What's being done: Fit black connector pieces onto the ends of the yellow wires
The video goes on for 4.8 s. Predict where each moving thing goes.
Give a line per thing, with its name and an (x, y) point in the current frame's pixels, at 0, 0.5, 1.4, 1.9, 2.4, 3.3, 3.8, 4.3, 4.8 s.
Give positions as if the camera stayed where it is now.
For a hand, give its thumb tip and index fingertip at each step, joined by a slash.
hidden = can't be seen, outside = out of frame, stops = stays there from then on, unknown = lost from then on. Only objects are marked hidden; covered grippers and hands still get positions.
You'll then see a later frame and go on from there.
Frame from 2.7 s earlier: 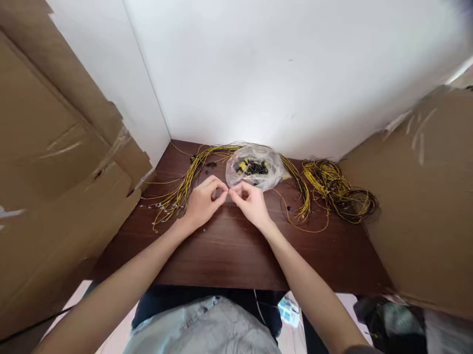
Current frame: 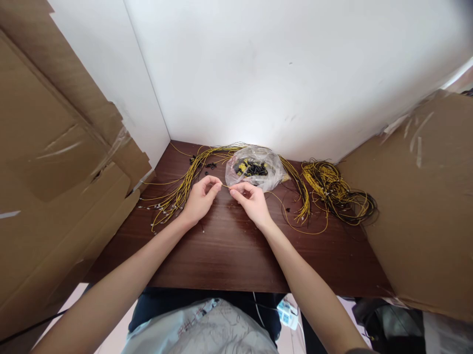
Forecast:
left hand: (222, 184)/(221, 187) (221, 184)/(221, 187) (222, 186)/(222, 189) (225, 189)/(225, 194) stops

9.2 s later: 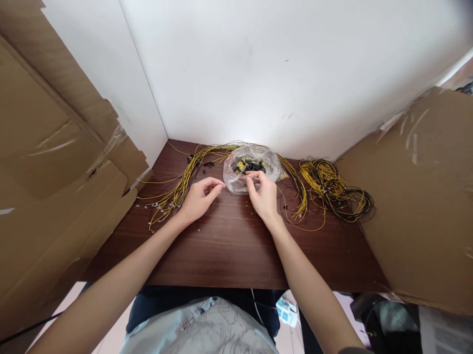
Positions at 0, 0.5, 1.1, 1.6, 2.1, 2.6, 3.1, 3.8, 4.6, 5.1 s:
right hand: (250, 179)/(246, 179) (248, 182)/(246, 182) (244, 182)/(241, 183) (246, 180)/(242, 181) (231, 188)/(227, 190) (225, 192)/(222, 191) (227, 189)/(227, 189) (229, 188)/(227, 187) (228, 189)/(227, 190) (227, 189)/(227, 192)

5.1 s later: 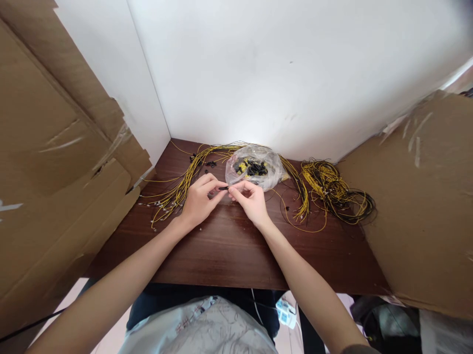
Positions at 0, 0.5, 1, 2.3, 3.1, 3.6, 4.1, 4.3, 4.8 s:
left hand: (226, 190)/(230, 186) (225, 190)/(229, 187) (225, 191)/(231, 186) (225, 192)/(231, 188) (226, 193)/(233, 191) (225, 191)/(231, 189) (227, 192)/(233, 191) (228, 194)/(235, 193) (231, 197)/(237, 197)
right hand: (230, 189)/(230, 192) (229, 191)/(231, 196) (231, 190)/(233, 195) (230, 190)/(232, 195) (231, 193)/(232, 192) (230, 193)/(229, 191) (231, 193)/(241, 185) (232, 196)/(244, 188) (233, 197)/(244, 192)

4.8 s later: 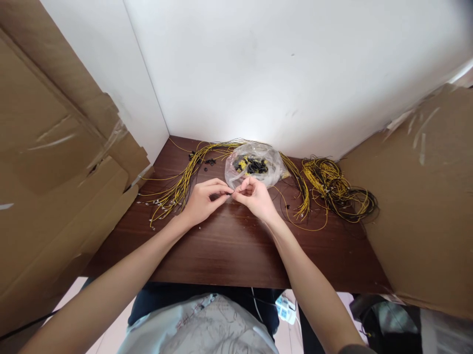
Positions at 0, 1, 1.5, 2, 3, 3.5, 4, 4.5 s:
thin yellow wire: (283, 202) (282, 201) (283, 202) (283, 201) (282, 200) (288, 197) (288, 197) (288, 191)
small black connector piece: (228, 194) (227, 187) (227, 188) (227, 191) (229, 189) (237, 175) (234, 176) (233, 174)
left hand: (230, 195)/(236, 196) (228, 191)/(232, 187) (227, 190)/(233, 187) (227, 193)/(233, 190) (229, 190)/(233, 187) (239, 178)/(241, 175) (237, 178)/(240, 176) (232, 177)/(238, 173)
right hand: (233, 195)/(244, 190) (231, 188)/(234, 195) (231, 189)/(234, 195) (233, 192)/(234, 195) (233, 188)/(233, 191) (240, 177)/(240, 180) (239, 176)/(238, 181) (238, 175)/(236, 180)

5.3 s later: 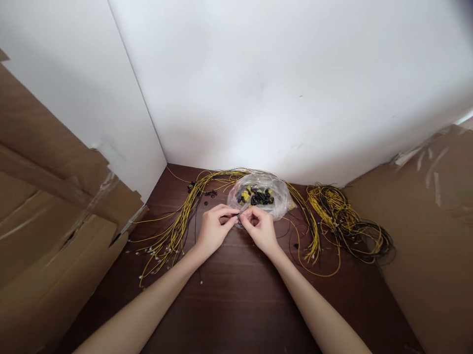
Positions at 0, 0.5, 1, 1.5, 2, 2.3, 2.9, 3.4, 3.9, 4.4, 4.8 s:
small black connector piece: (236, 215) (237, 215) (240, 215) (244, 220) (244, 218) (243, 217) (246, 217) (245, 219) stops
left hand: (238, 218)/(241, 213) (240, 218)/(243, 213) (241, 218)/(245, 214) (243, 221)/(249, 218) (243, 221)/(248, 218) (243, 220)/(246, 215) (245, 222)/(248, 216) (246, 222)/(250, 219) stops
right hand: (242, 216)/(241, 221) (243, 216)/(242, 220) (245, 217)/(244, 221) (248, 220)/(249, 225) (247, 219)/(247, 224) (247, 219)/(246, 222) (250, 219)/(255, 218) (248, 222)/(256, 222) (251, 220)/(256, 219) (251, 222)/(260, 219) (250, 221)/(260, 222)

